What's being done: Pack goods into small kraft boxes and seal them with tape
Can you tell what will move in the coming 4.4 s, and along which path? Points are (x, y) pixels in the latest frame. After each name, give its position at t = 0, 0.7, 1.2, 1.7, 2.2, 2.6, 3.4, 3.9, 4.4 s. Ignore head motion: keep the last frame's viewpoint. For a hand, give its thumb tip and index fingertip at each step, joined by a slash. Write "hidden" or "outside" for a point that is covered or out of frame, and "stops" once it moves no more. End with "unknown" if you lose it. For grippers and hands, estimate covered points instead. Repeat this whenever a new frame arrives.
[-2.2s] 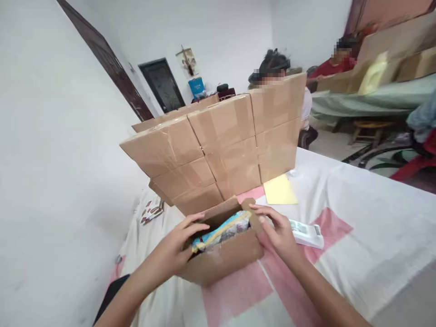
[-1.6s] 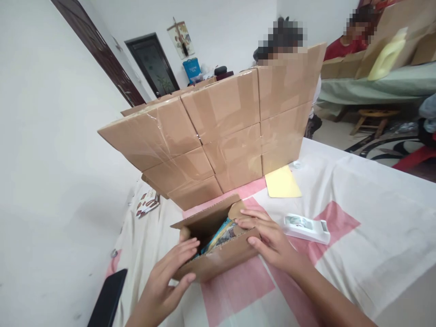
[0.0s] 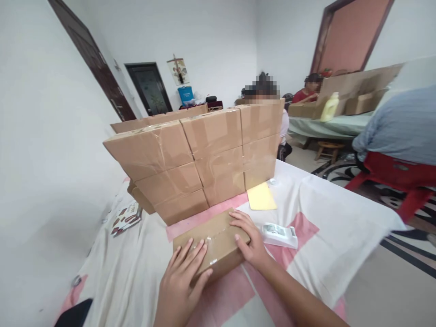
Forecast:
small kraft box: (210, 245) (219, 246) (220, 247) (219, 247) (223, 250) stops
left hand: (206, 268)/(208, 246) (218, 265)/(219, 244) (217, 265)/(218, 244) (228, 256)/(223, 234) (231, 258)/(222, 236) stops
right hand: (235, 236)/(230, 226) (245, 231)/(237, 222) (247, 231)/(237, 223) (248, 226)/(239, 224) (287, 227)/(285, 230) (285, 233)/(289, 234) (289, 234)/(297, 235) (295, 235)/(298, 236) (296, 236)/(300, 237)

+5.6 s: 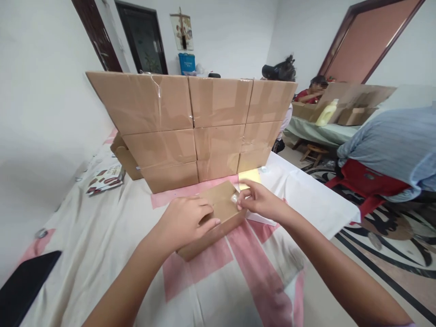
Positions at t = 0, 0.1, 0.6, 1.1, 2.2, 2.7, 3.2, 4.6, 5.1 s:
small kraft box: (208, 218) (209, 219) (210, 222) (214, 220) (219, 224) (258, 178) (280, 151) hidden (280, 153)
small white label sticker: (138, 168) (138, 168) (138, 168) (138, 168) (138, 168) hidden hidden (126, 168) (234, 178)
piece of clear tape: (235, 197) (231, 198) (227, 198) (234, 202) (227, 211) hidden hidden hidden hidden
left hand: (217, 219)/(208, 222) (216, 212)/(206, 219) (211, 212)/(204, 219) (211, 211)/(203, 219) (197, 208)/(197, 214) (208, 206)/(208, 212) (208, 207)/(212, 209) (134, 195)/(137, 195) (137, 201)/(141, 199)
right hand: (237, 204)/(230, 189) (234, 202)/(227, 177) (225, 197)/(224, 183) (232, 205)/(240, 183) (240, 235)/(237, 191) unknown

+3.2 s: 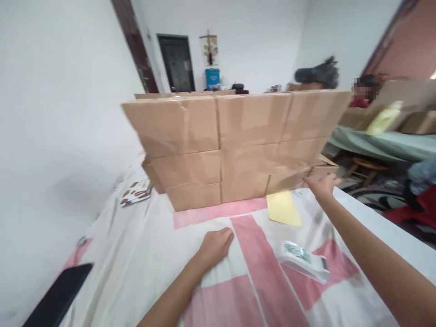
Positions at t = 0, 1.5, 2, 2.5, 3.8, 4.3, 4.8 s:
small kraft box: (153, 175) (153, 175) (153, 175) (153, 175) (93, 178) hidden hidden
white snack pouch with brown print: (136, 192) (136, 192) (136, 192) (136, 192) hidden (58, 219) (65, 257)
small white label sticker: hidden (153, 184) (262, 204) (279, 208) stops
left hand: (231, 238)/(235, 240) (157, 215)/(160, 214) (160, 221)/(163, 219) (159, 222)/(163, 220) unknown
right hand: (300, 176)/(319, 168) (148, 184)/(148, 188) (257, 200)/(259, 206) (273, 200)/(280, 207) (130, 185)/(127, 185) unknown

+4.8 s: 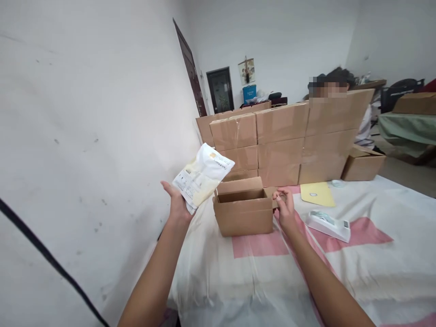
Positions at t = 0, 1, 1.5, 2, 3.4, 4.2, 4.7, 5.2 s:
small kraft box: hidden (243, 212) (240, 213) (237, 218) (231, 224) stops
white snack pouch with brown print: (203, 176) (233, 194) (246, 201) hidden hidden hidden hidden hidden
left hand: (168, 178)/(195, 172) (264, 209)/(261, 204) (248, 212)/(245, 209) unknown

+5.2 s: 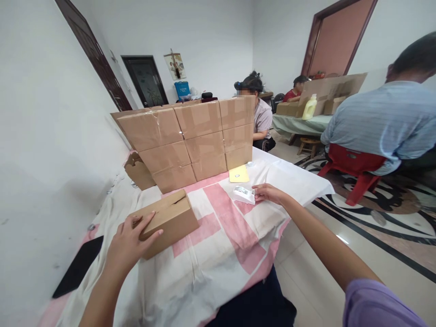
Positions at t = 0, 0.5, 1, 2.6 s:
small kraft box: (163, 223) (165, 223) (166, 223) (177, 222)
left hand: (158, 229)/(151, 214) (158, 228)/(151, 213) (158, 227)/(153, 213) (185, 222)/(173, 213)

